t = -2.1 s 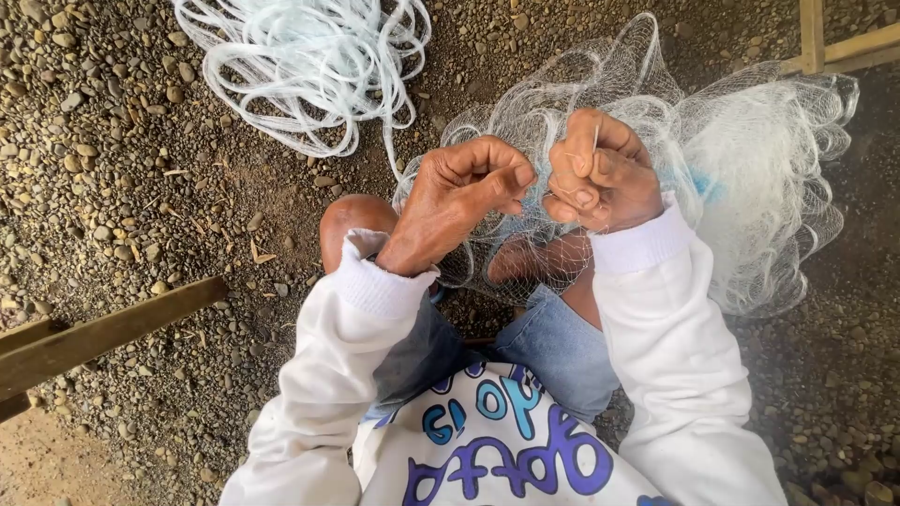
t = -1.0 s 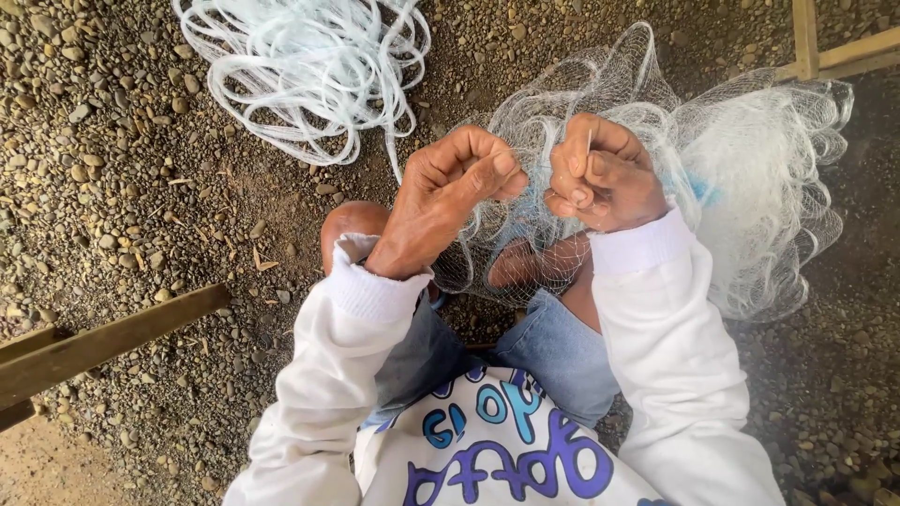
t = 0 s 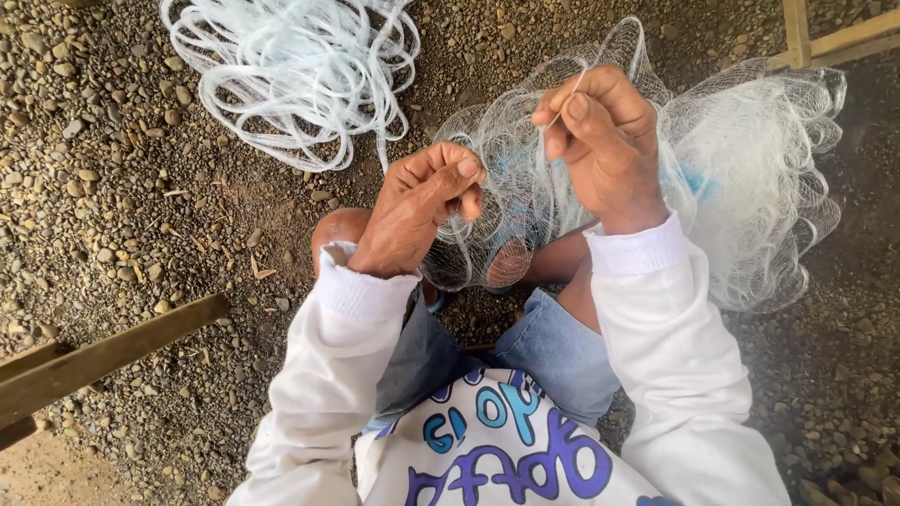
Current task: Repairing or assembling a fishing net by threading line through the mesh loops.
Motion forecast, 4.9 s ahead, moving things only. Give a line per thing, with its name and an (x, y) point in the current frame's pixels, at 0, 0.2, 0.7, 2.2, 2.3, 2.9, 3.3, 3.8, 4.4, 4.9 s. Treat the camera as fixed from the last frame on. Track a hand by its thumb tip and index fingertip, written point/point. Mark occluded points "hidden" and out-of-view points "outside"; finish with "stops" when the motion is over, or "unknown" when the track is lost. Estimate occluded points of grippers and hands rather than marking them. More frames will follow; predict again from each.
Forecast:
translucent white mesh fishing net: (664, 176) (666, 175) (585, 175) (647, 128) (653, 128) (648, 132) (648, 133) (646, 136) (648, 129) (617, 140)
thin white threading line: (575, 87) (566, 82) (549, 74) (501, 64) (503, 65) (502, 64) (503, 52) (496, 55) (483, 57) (483, 41)
left hand: (473, 164)/(480, 177) (469, 155)/(476, 173) (481, 72)/(485, 91) (485, 54)/(478, 78) (488, 56)/(480, 76) (491, 60)/(488, 68) (505, 80)/(509, 72) (476, 57)/(500, 45) (453, 28)/(468, 37) (433, 3)/(455, 9)
right hand: (569, 103)/(561, 108) (560, 102)/(552, 104) (563, 58)/(563, 50) (521, 87)/(523, 85) (525, 82)/(525, 78) (525, 74)/(518, 72) (512, 64)/(532, 29) (507, 65)/(535, 22) (519, 89)/(520, 86) (527, 93)/(523, 89)

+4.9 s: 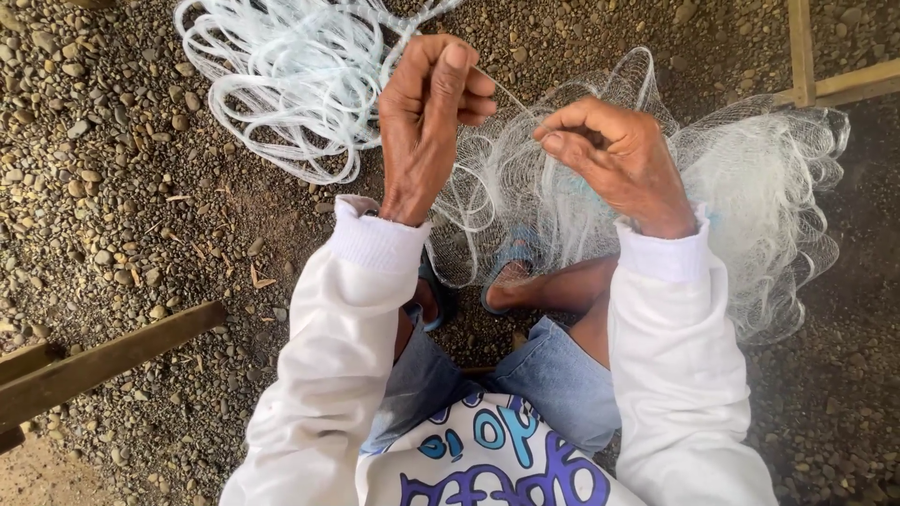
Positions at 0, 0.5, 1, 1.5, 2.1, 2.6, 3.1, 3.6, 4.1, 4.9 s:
translucent white mesh fishing net: (633, 197) (601, 209) (609, 207) (615, 203) (606, 210) (626, 219) (640, 194) (616, 198) (616, 217) (634, 180)
thin white threading line: (503, 91) (540, 97) (587, 107) (637, 67) (738, 172) (855, 295) (841, 360) (867, 84) (818, 170) (750, 290)
left hand: (458, 59)/(478, 62) (509, 79)/(534, 76) (516, 156)/(513, 161) (450, 62)/(451, 66) (512, 289)/(530, 271) (417, 106)/(426, 95) (463, 186)/(462, 186) (372, 238)/(384, 237) (453, 249)/(456, 241) (459, 169)/(463, 175)
right hand: (543, 142)/(539, 135) (555, 128)/(544, 126) (603, 131)/(587, 127) (665, 61)/(653, 67) (783, 111)/(745, 114) (781, 332)/(760, 302) (785, 334)/(749, 344) (811, 141)/(791, 140) (726, 222)/(702, 202) (726, 294)/(701, 277)

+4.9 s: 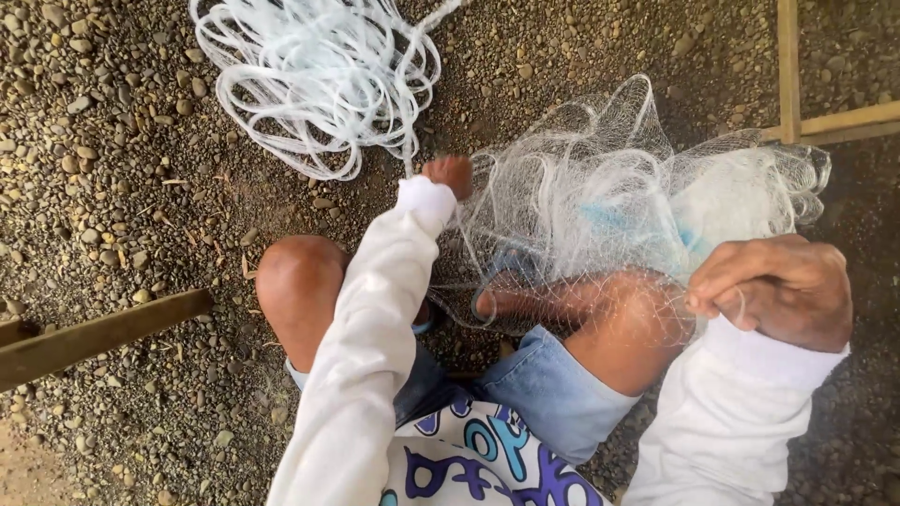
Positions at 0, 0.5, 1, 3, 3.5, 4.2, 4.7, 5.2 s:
translucent white mesh fishing net: (633, 197) (622, 205) (602, 194) (592, 173) (583, 190) (582, 190) (591, 181) (609, 180)
coiled rope-like bundle of pale blue netting: (315, 70) (332, 67) (312, 63) (299, 50) (297, 54) (298, 55) (288, 56) (320, 59)
thin white threading line: (741, 302) hidden hidden hidden hidden hidden (766, 210) (848, 25)
left hand: (463, 176)/(466, 182) (282, 108)/(274, 109) (455, 248)/(459, 242) (342, 152)/(341, 148) (367, 102)/(371, 107) (338, 145)/(345, 141) (382, 55)/(402, 44) (333, 201)/(346, 203)
right hand: (719, 305)/(696, 288) (771, 178)/(755, 174) (731, 174)/(710, 176) (825, 270)/(816, 282) (815, 291)/(814, 275) (784, 272)/(792, 236) (787, 276)/(807, 235) (786, 71)/(786, 79)

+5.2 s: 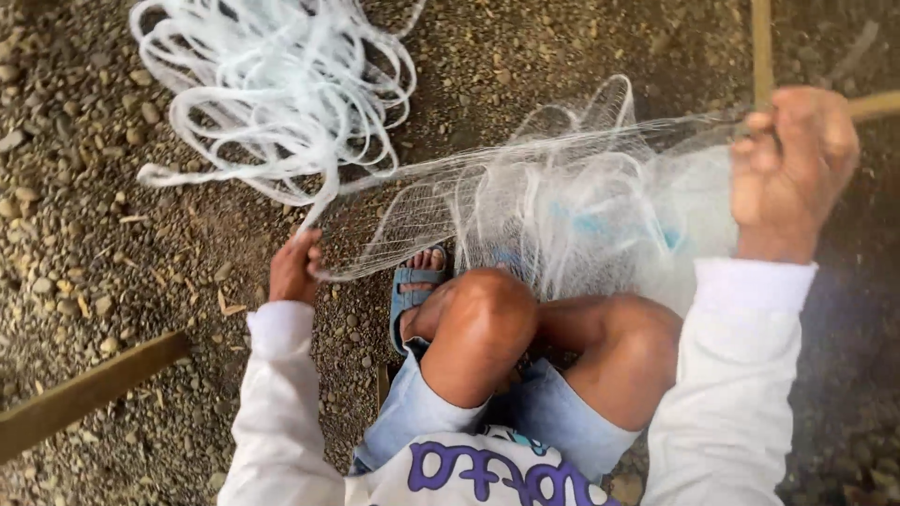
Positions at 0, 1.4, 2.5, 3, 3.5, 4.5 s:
translucent white mesh fishing net: (605, 211) (697, 301) (732, 302) (737, 307) (731, 307) (726, 298)
coiled rope-like bundle of pale blue netting: (281, 84) (354, 167) stops
thin white threading line: (852, 56) (687, 146) (639, 136) (641, 145) (654, 149) (579, 184)
left hand: (309, 235)/(324, 236) (586, 188)/(593, 195) (580, 172)/(583, 183) (572, 193)/(574, 198) (579, 207)/(579, 207) (565, 186)/(561, 190)
right hand: (788, 102)/(785, 107) (666, 191)/(648, 187) (625, 185)/(600, 186) (638, 187)/(621, 173) (653, 190)/(626, 177) (598, 210)/(582, 197)

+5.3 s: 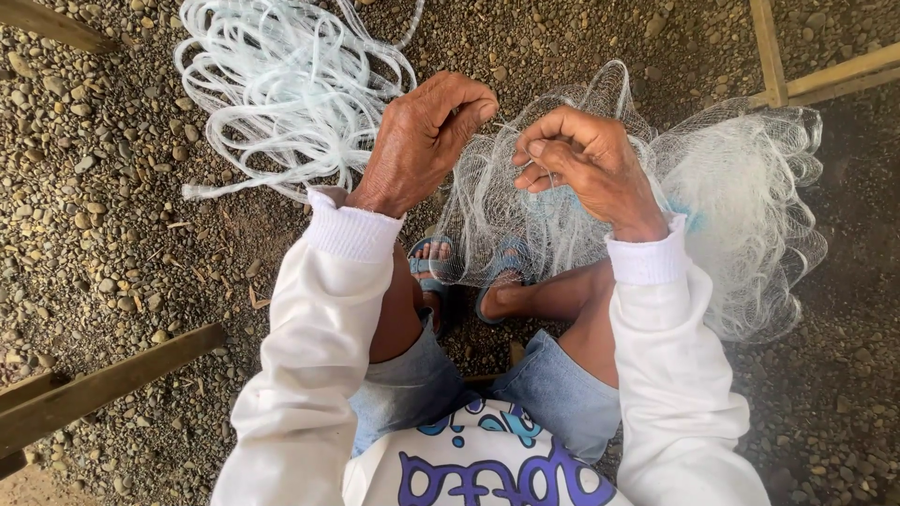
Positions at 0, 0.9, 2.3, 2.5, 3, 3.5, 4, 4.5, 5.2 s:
translucent white mesh fishing net: (654, 204) (660, 207) (670, 210) (675, 210) (675, 208) (666, 208) (672, 204) (668, 205) (677, 203)
thin white threading line: (506, 125) (519, 124) (545, 98) (561, 87) (552, 97) (544, 98) (578, 72) (536, 116) (566, 110)
left hand: (488, 109)/(492, 106) (515, 123)/(526, 114) (497, 124)/(517, 112) (500, 147)/(513, 143) (489, 120)/(489, 129) (488, 104)/(491, 114) (493, 110)/(491, 124) (493, 106)/(489, 122) (509, 136)/(507, 146)
right hand: (530, 146)/(520, 147) (533, 146)/(523, 142) (554, 123)/(548, 118) (564, 116)/(561, 110) (558, 126)/(553, 121) (549, 130)/(543, 125) (571, 111)/(570, 107) (548, 136)/(540, 136) (567, 143)/(558, 140)

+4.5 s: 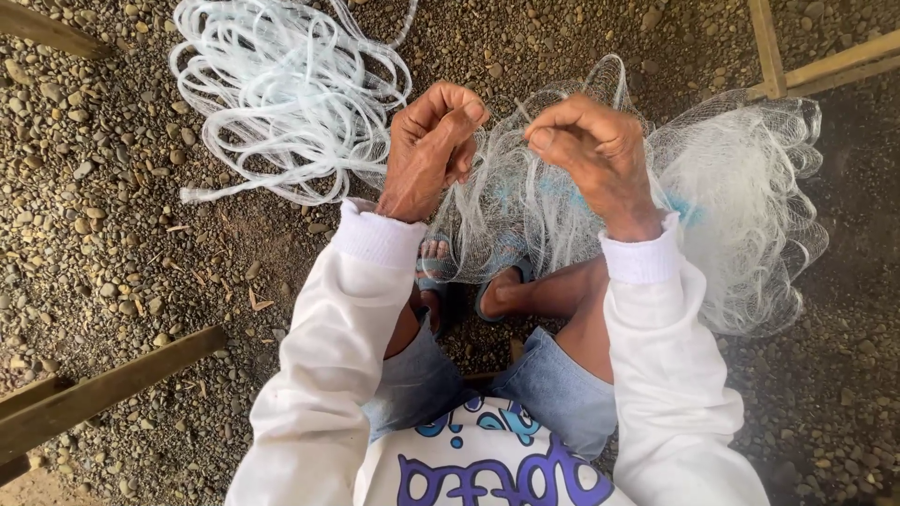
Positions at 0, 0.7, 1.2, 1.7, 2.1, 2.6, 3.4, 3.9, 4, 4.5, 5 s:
translucent white mesh fishing net: (658, 200) (666, 198) (667, 197) (663, 195) (658, 195) (661, 198) (652, 197) (652, 198) (655, 195) (638, 199) (600, 203)
thin white threading line: (525, 114) (554, 106) (556, 109) (527, 114) (544, 89) (518, 126) (505, 150) (520, 119) (465, 95) (454, 96) (447, 96)
left hand: (481, 104)/(477, 121) (497, 134)/(496, 144) (505, 144)/(503, 148) (508, 132)/(507, 137) (500, 123)/(501, 134) (490, 122)/(493, 134) (491, 125)/(491, 139) (501, 125)/(504, 117) (497, 122)/(498, 118) (491, 124)/(507, 121) (490, 122)/(490, 118)
right hand: (537, 133)/(529, 134) (556, 139)/(547, 137) (559, 142)/(550, 145) (541, 145)/(532, 147) (547, 122)/(542, 122) (539, 139)/(532, 134) (532, 150)/(519, 157) (511, 151)/(511, 109) (511, 160)/(501, 120) (505, 149)/(501, 149) (549, 130)/(552, 86)

